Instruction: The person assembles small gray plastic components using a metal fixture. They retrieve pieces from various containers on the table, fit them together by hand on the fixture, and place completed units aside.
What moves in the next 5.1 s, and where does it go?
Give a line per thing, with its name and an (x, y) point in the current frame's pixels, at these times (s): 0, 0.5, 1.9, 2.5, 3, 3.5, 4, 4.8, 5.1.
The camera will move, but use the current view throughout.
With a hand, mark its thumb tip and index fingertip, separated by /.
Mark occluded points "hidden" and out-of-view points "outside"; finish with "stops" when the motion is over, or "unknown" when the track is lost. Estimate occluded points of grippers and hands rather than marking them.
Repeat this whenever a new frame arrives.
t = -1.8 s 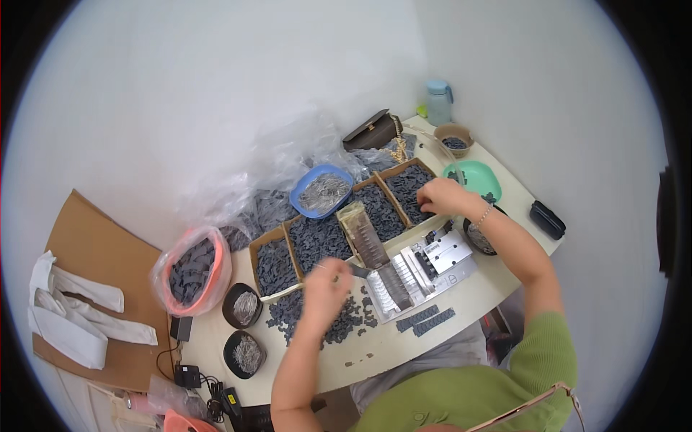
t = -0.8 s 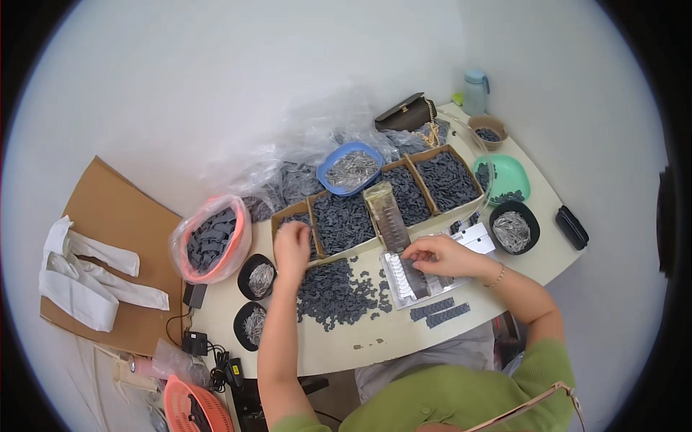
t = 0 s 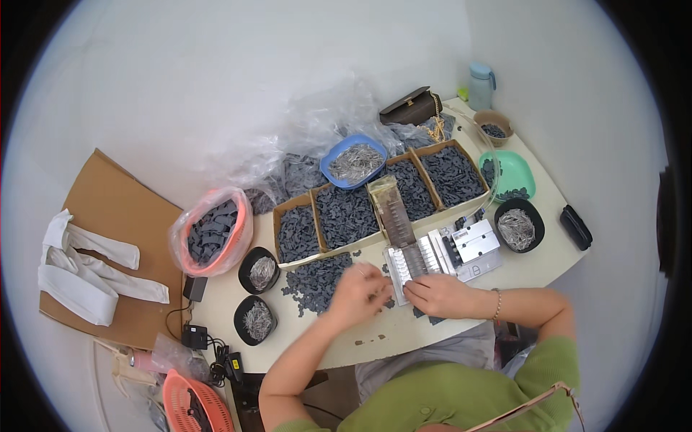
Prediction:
left hand: (384, 286)/(384, 278) (355, 220)/(356, 216) (369, 266)/(369, 262) (407, 288)/(404, 276) (357, 263)/(358, 261) (384, 263)/(386, 255) (402, 285)/(400, 272) (372, 256)/(370, 255) (387, 255)/(386, 251)
right hand: (422, 300)/(409, 290) (428, 261)/(419, 257) (419, 294)/(406, 285) (399, 261)/(393, 255) (381, 271)/(379, 268) (417, 284)/(406, 274) (397, 261)/(388, 256) (406, 262)/(404, 257) (409, 266)/(404, 258)

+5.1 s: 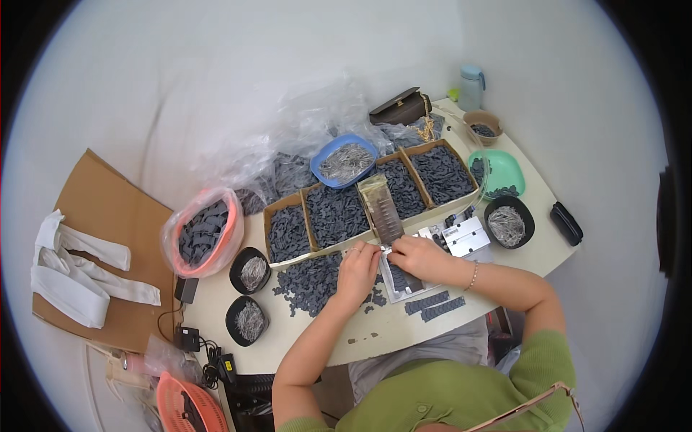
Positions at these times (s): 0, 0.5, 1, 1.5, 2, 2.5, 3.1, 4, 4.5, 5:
left hand: (379, 254)/(378, 250) (393, 268)/(391, 256) (406, 289)/(393, 258) (379, 323)/(366, 293) (251, 317)/(247, 315) (299, 290)/(296, 291) (410, 298)/(411, 284) (257, 271)/(253, 264) stops
right hand: (401, 265)/(396, 257) (487, 171)/(485, 167) (494, 164)/(496, 158) (400, 257)/(398, 252) (450, 236)/(442, 226) (501, 229)/(503, 226) (464, 254)/(459, 248) unknown

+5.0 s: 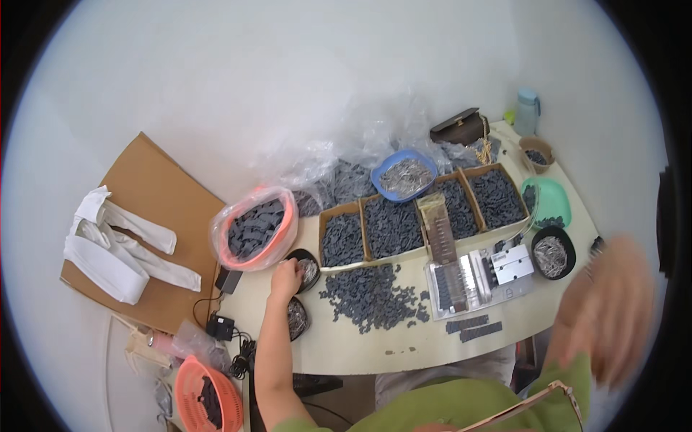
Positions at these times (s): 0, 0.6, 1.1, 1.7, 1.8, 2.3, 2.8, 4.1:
left hand: (301, 271)/(298, 270) (347, 286)/(348, 282) (445, 305)/(451, 297) (440, 315)/(448, 294) (433, 304)/(433, 280) (451, 304)/(442, 272) (449, 306)/(448, 279) (439, 308)/(436, 284)
right hand: (625, 361)/(620, 368) (404, 191)/(403, 190) (405, 181)/(403, 180) (444, 261)/(447, 258) (445, 273)/(447, 267) (463, 278)/(455, 266) (462, 282)/(452, 269) (454, 290)/(455, 285)

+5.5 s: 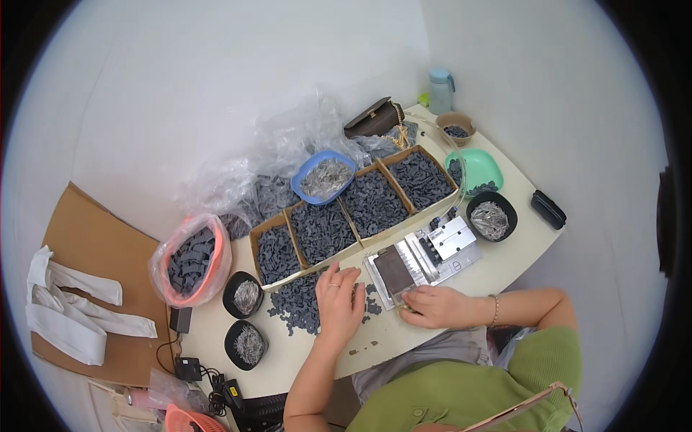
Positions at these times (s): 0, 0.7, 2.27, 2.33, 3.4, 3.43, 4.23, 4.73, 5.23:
hinged metal fixture lid: (395, 272) (365, 221) stops
left hand: (360, 287)/(358, 274) (392, 299)/(390, 296) (394, 311)/(398, 297) (395, 312)/(399, 297) (375, 276)/(379, 269) (378, 281)/(382, 273) (352, 294)/(357, 282) (335, 280)/(336, 274) (391, 296)/(392, 283)
right hand: (419, 314)/(408, 309) (411, 166)/(404, 157) (403, 284)/(402, 276) (402, 285)/(402, 278) (382, 201)/(381, 202) (382, 200)/(381, 201) (404, 290)/(395, 282) (403, 288)/(392, 282) (387, 261)/(378, 259)

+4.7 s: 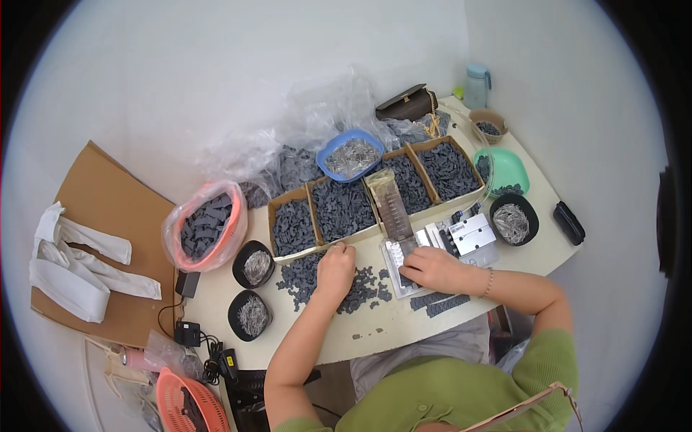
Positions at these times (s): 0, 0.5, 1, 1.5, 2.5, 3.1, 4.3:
pile of small gray plastic links: (320, 281) (320, 281) (320, 281) (320, 281) (320, 281) (350, 281) (350, 281)
left hand: (349, 261)/(351, 255) (403, 285)/(406, 271) (368, 285)/(371, 275) (378, 268)/(382, 262) (373, 284)/(372, 278) (345, 279)/(337, 261) (360, 274)/(363, 266)
right hand: (416, 277)/(406, 270) (405, 248)/(396, 245) (377, 267)/(371, 262) (406, 266)/(408, 256) (363, 266)/(357, 262) (399, 253)/(400, 245) (402, 246)/(399, 241)

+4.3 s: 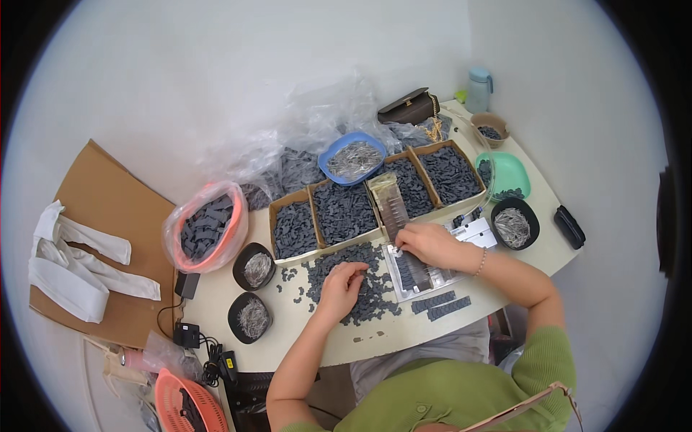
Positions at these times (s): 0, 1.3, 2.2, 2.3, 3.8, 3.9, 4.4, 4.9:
left hand: (362, 277)/(364, 269) (329, 281)/(324, 268) (243, 313)/(239, 313) (241, 312)/(238, 313) (411, 294)/(417, 279) (413, 295)/(411, 271) (372, 288)/(356, 255) (259, 273)/(256, 269)
right hand: (403, 249)/(401, 245) (501, 163)/(500, 160) (508, 181)/(505, 177) (506, 171)/(503, 166) (514, 225)/(514, 222) (502, 227)/(501, 221) (429, 286)/(421, 280) (384, 173)/(379, 169)

